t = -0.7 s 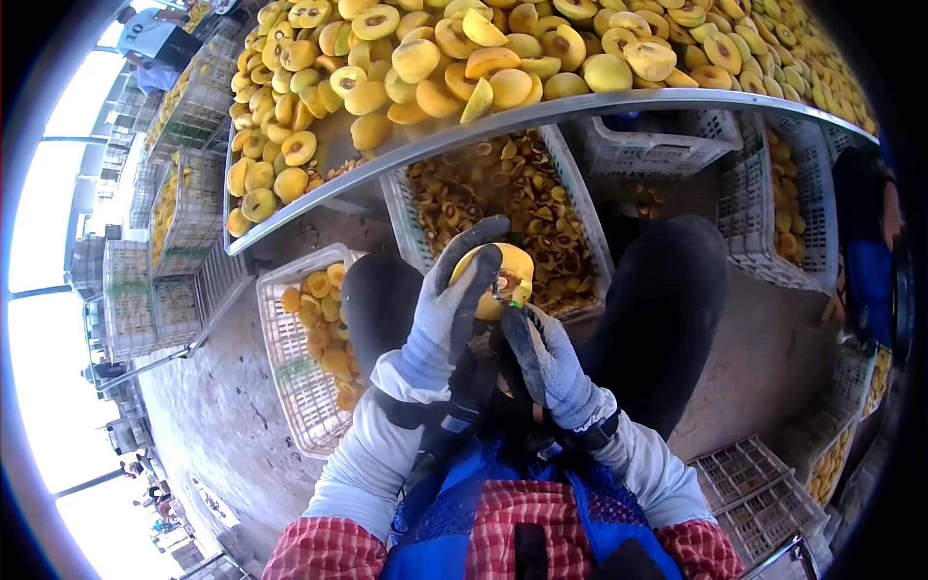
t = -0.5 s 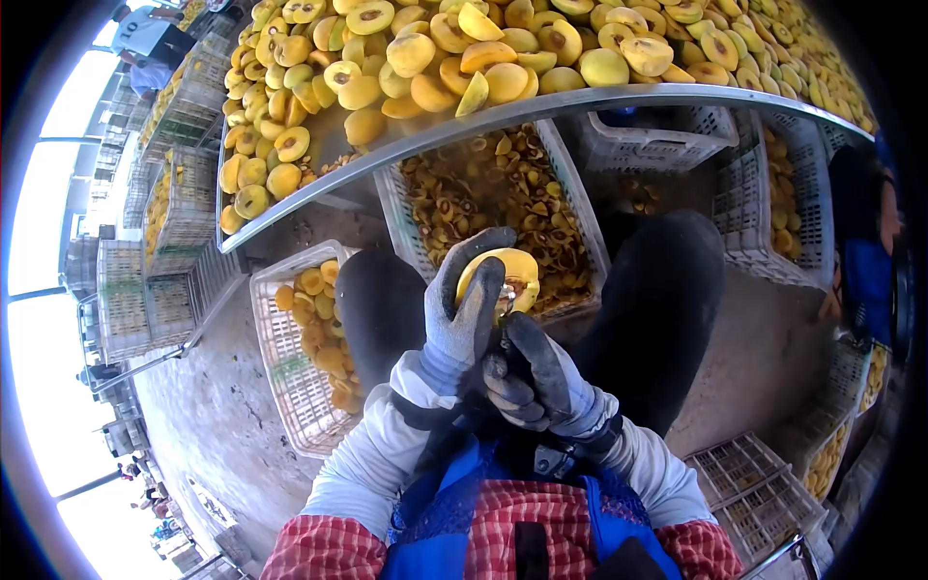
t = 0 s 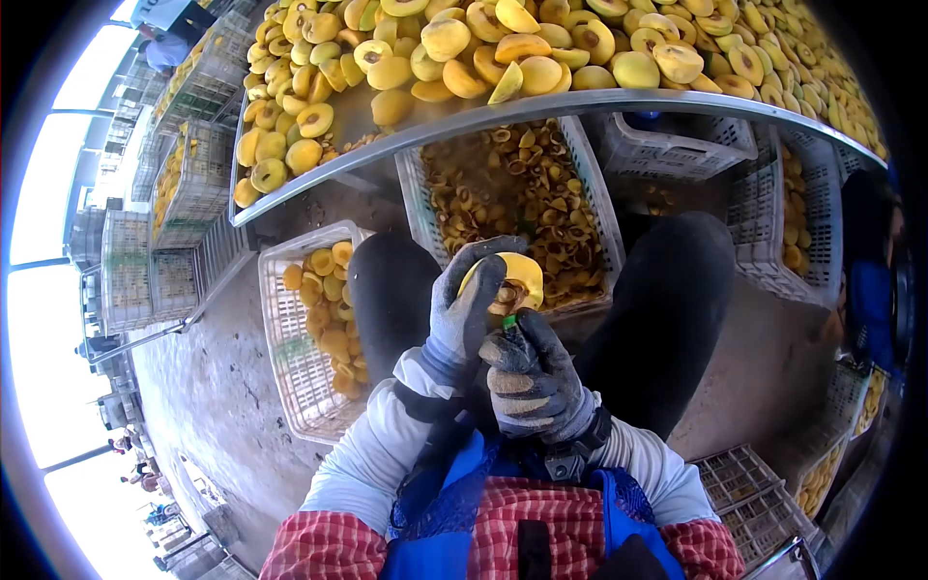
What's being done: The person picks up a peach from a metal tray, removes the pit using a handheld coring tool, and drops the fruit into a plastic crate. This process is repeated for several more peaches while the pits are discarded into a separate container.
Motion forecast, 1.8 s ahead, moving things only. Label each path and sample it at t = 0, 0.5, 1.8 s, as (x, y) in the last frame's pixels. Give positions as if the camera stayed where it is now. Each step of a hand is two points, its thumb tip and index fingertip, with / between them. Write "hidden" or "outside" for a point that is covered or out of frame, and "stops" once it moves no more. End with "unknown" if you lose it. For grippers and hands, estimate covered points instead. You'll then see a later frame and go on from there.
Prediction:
yellow peach half: (506, 283) (320, 279) hidden
metal coring tool with green band: (510, 325) (508, 316) (516, 252)
yellow peach half: (392, 107) (392, 107) (489, 208)
left hand: (491, 255)/(515, 249) (319, 273)/(317, 259) (483, 212)/(480, 191)
right hand: (527, 310)/(508, 355) (527, 303)/(505, 346) (511, 282)/(517, 255)

